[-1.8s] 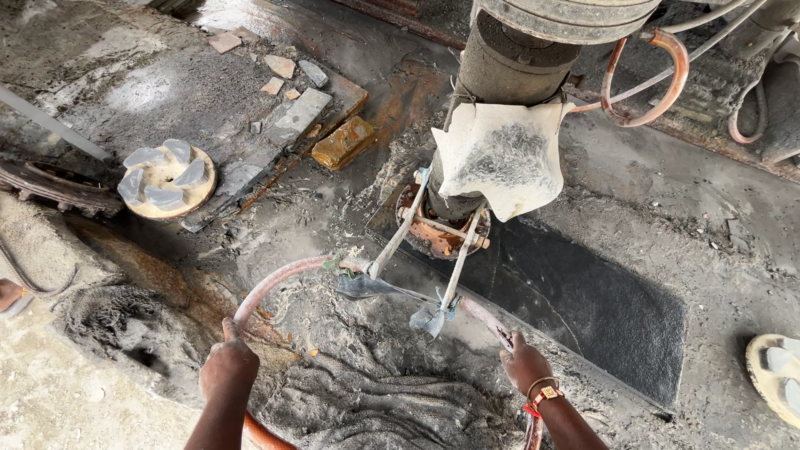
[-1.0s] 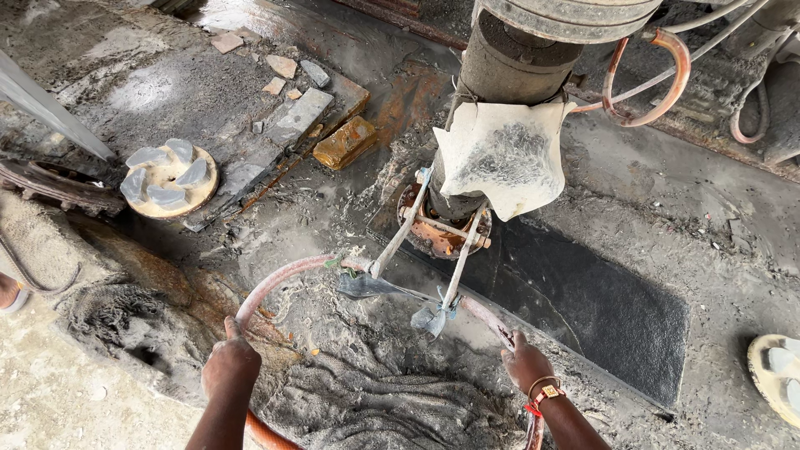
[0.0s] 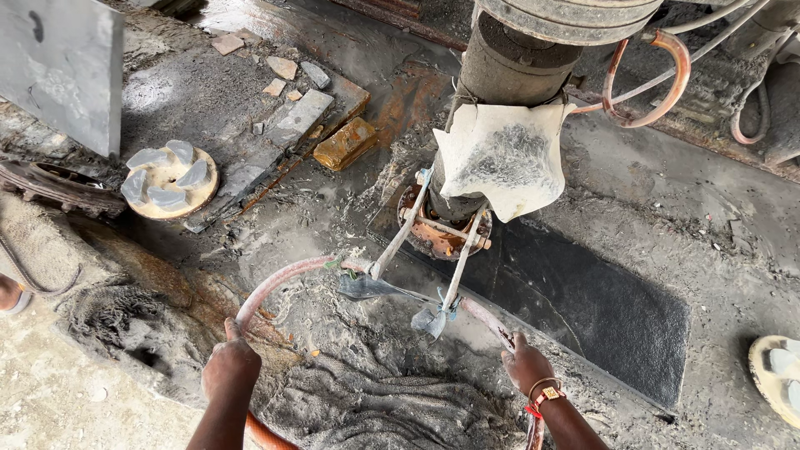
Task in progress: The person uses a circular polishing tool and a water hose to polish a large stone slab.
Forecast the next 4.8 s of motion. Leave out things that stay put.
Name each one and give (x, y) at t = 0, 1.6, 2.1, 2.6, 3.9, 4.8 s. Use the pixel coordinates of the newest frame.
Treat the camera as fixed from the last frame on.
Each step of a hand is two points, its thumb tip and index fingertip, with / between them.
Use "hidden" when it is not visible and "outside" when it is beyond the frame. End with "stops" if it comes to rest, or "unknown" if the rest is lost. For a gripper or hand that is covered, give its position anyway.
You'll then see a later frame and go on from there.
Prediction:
stone polishing machine with orange ring handle: (444, 231) (436, 242) (432, 240) (434, 240) (515, 278) (524, 265)
left hand: (236, 344)/(222, 321) (246, 345)/(245, 312) outside outside outside outside
right hand: (510, 357)/(523, 327) (425, 319)/(434, 285) (509, 174)/(522, 153) (512, 165)/(519, 147) (645, 425)/(661, 416) (693, 433)/(709, 432)

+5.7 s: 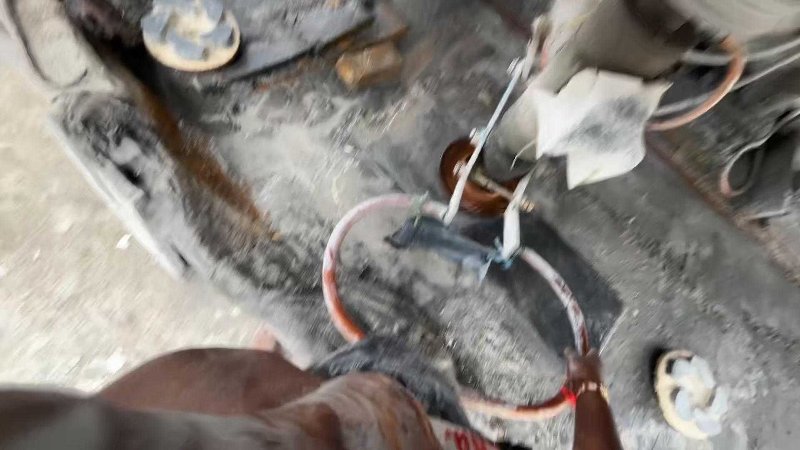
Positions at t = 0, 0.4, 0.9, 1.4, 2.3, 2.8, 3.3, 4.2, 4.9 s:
stone polishing machine with orange ring handle: (481, 185) (472, 188) (456, 178) (415, 145) (425, 174) (438, 177) (405, 155) (416, 151) (437, 180)
left hand: (415, 283)/(404, 213) (335, 294)/(319, 228) (300, 256)/(298, 226) (228, 181)/(218, 152) (262, 202)/(260, 204) (267, 208)/(264, 212) (237, 153)/(231, 158) (249, 155)/(237, 152) (268, 200)/(256, 199)
right hand: (560, 343)/(578, 343) (547, 342)/(565, 345) (515, 340)/(525, 345) (449, 341)/(467, 344) (478, 380)/(467, 371) (483, 376)/(474, 367) (441, 346)/(436, 337) (438, 373)/(439, 361) (482, 411)/(482, 403)

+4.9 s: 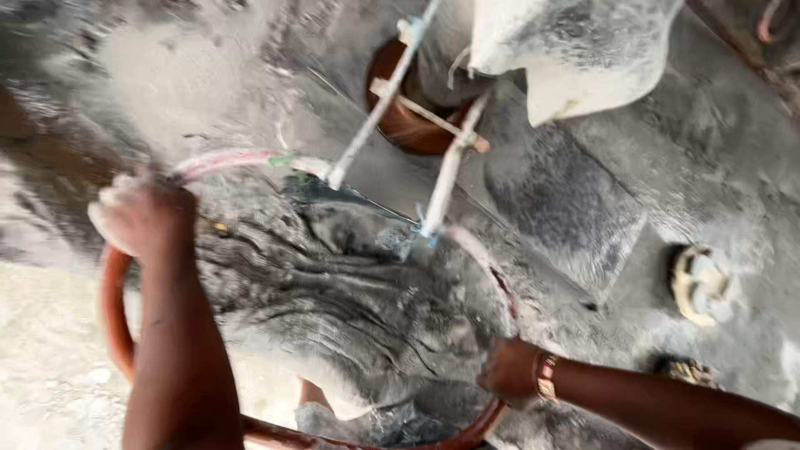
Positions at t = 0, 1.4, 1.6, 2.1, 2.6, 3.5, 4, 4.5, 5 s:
stone polishing machine with orange ring handle: (420, 108) (395, 68) (388, 52) (381, 46) (380, 42) (376, 25) (398, 23) (414, 44) (400, 53)
left hand: (172, 185)/(155, 186) (156, 124)/(146, 128) (151, 96)/(142, 101) (128, 72)/(116, 76) (125, 53)/(113, 54) (126, 48)/(108, 48) (177, 55)/(151, 62) (206, 99)/(193, 98) (199, 97)/(175, 102)
right hand: (512, 395)/(511, 385) (483, 366)/(489, 353) (472, 347)/(471, 338) (451, 334)/(455, 331) (442, 323)/(453, 320) (446, 301)/(451, 297) (486, 303)/(486, 297) (514, 324)/(513, 310) (502, 343)/(504, 326)

